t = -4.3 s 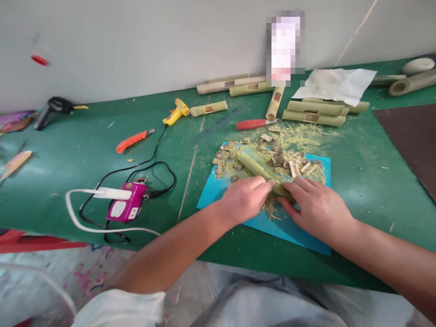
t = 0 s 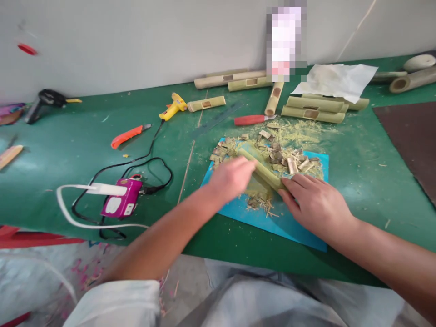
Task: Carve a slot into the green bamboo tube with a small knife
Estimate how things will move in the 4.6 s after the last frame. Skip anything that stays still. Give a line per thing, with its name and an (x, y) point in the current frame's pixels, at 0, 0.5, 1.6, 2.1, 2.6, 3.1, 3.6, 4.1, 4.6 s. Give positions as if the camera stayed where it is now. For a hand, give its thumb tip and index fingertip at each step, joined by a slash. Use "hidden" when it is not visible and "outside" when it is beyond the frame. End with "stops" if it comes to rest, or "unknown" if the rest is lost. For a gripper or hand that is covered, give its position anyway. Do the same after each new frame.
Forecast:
left hand: (253, 169)/(258, 166) (253, 170)/(259, 165) (250, 165)/(254, 163) (250, 164)/(254, 161) (244, 159)/(249, 156) (249, 162)/(252, 161) (257, 172)/(260, 168) (256, 169)/(257, 168) (259, 171)/(259, 171)

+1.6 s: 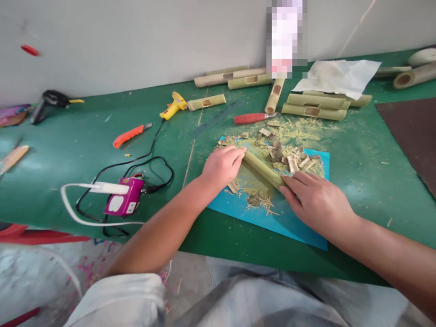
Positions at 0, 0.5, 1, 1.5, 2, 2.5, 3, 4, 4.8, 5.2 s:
left hand: (250, 164)/(253, 162) (249, 164)/(254, 160) (244, 158)/(248, 156) (248, 161)/(251, 160) (257, 171)/(260, 168) (255, 168)/(257, 167) (258, 171)/(258, 170) (265, 182)/(270, 177) (247, 159)/(249, 158) (255, 168)/(260, 164)

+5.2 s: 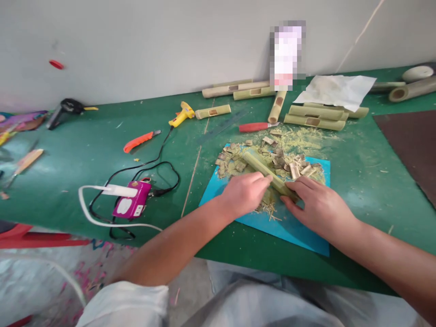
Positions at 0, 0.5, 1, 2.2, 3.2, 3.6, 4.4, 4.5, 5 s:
left hand: (258, 172)/(262, 168) (253, 162)/(254, 164) (257, 171)/(261, 169) (262, 176)/(265, 181) (201, 142)/(198, 128) (202, 143)/(195, 130) (202, 146)/(202, 137) stops
right hand: (285, 194)/(287, 190) (283, 195)/(286, 189) (283, 195)/(286, 190) (289, 189)/(289, 183) (287, 191)/(286, 178) (285, 192)/(284, 176) stops

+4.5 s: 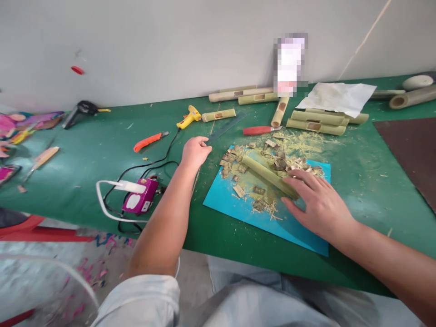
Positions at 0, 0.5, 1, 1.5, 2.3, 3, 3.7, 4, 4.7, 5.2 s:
green bamboo tube: (269, 176) (269, 177) (271, 178) (285, 183) stops
long sandpaper strip: (226, 130) (226, 130) (221, 127) (306, 146) (300, 154) (293, 160) (292, 162) (290, 163) (292, 168) (290, 171)
left hand: (208, 149)/(208, 140) (208, 149)/(210, 140) (202, 138)/(206, 128) (243, 154)/(245, 145) (246, 160)/(251, 152) (238, 155)/(243, 146) (245, 162)/(248, 149) (251, 163)/(251, 151) (255, 169)/(253, 154) (257, 172)/(259, 162)
right hand: (285, 197)/(284, 180) (285, 197)/(283, 181) (286, 196)/(282, 179) (352, 140)/(317, 143) (347, 142)/(321, 151) (352, 144)/(312, 149) (345, 145)/(307, 155) (340, 149)/(304, 156) (331, 153)/(303, 165) (314, 166)/(308, 159)

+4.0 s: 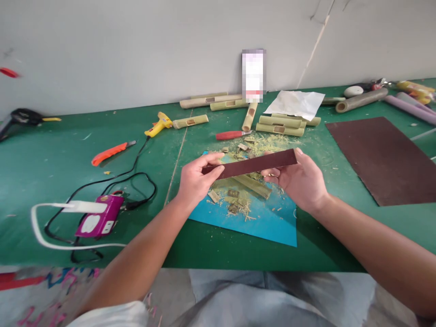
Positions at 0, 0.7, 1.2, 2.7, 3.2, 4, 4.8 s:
long sandpaper strip: (251, 165) (250, 170) (249, 173) (260, 199) (265, 204) (269, 212) (261, 210)
left hand: (223, 167)/(223, 156) (223, 173)/(222, 159) (228, 176)/(230, 166) (274, 160)/(270, 166) (273, 167)/(266, 171) (274, 169)/(262, 180) (272, 166)/(261, 176)
right hand: (295, 148)/(268, 157) (288, 153)/(268, 166) (276, 166)/(272, 159) (279, 170)/(279, 168) (281, 170)/(284, 178) (278, 171)/(281, 179) (267, 180)/(271, 185)

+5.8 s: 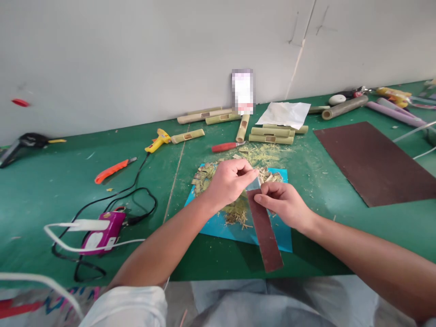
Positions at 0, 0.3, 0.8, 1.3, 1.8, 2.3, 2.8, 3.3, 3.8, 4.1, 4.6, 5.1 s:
green bamboo tube: (243, 190) (243, 190) (243, 190) (243, 190) (243, 190) (243, 190) (243, 190) (242, 189) (242, 189) (234, 184) stops
long sandpaper strip: (264, 227) (264, 227) (267, 223) (287, 228) (270, 213) (195, 123) (179, 150) stops
small square sandpaper piece: hidden hidden hidden hidden (197, 133) (122, 101) (205, 151) (214, 177) (216, 176) (229, 184) (239, 192) (241, 195)
left hand: (259, 171)/(245, 183) (264, 185)/(262, 168) (258, 168)/(259, 174) (261, 172)/(253, 181) (196, 120)/(193, 133) (115, 93)/(133, 121) (210, 150)/(208, 155) (218, 180)/(215, 177) (219, 180)/(218, 175) (226, 181)/(227, 188) (239, 194)/(240, 181) (240, 201)/(242, 189)
right hand: (255, 195)/(268, 204) (259, 189)/(269, 199) (259, 190)/(266, 202) (258, 190)/(269, 200) (259, 173)/(274, 190) (200, 124)/(199, 127) (251, 177)/(248, 171) (255, 200)/(258, 191) (256, 202)/(257, 194) (249, 199)/(248, 180) (243, 197)/(240, 184) (245, 200)/(242, 189)

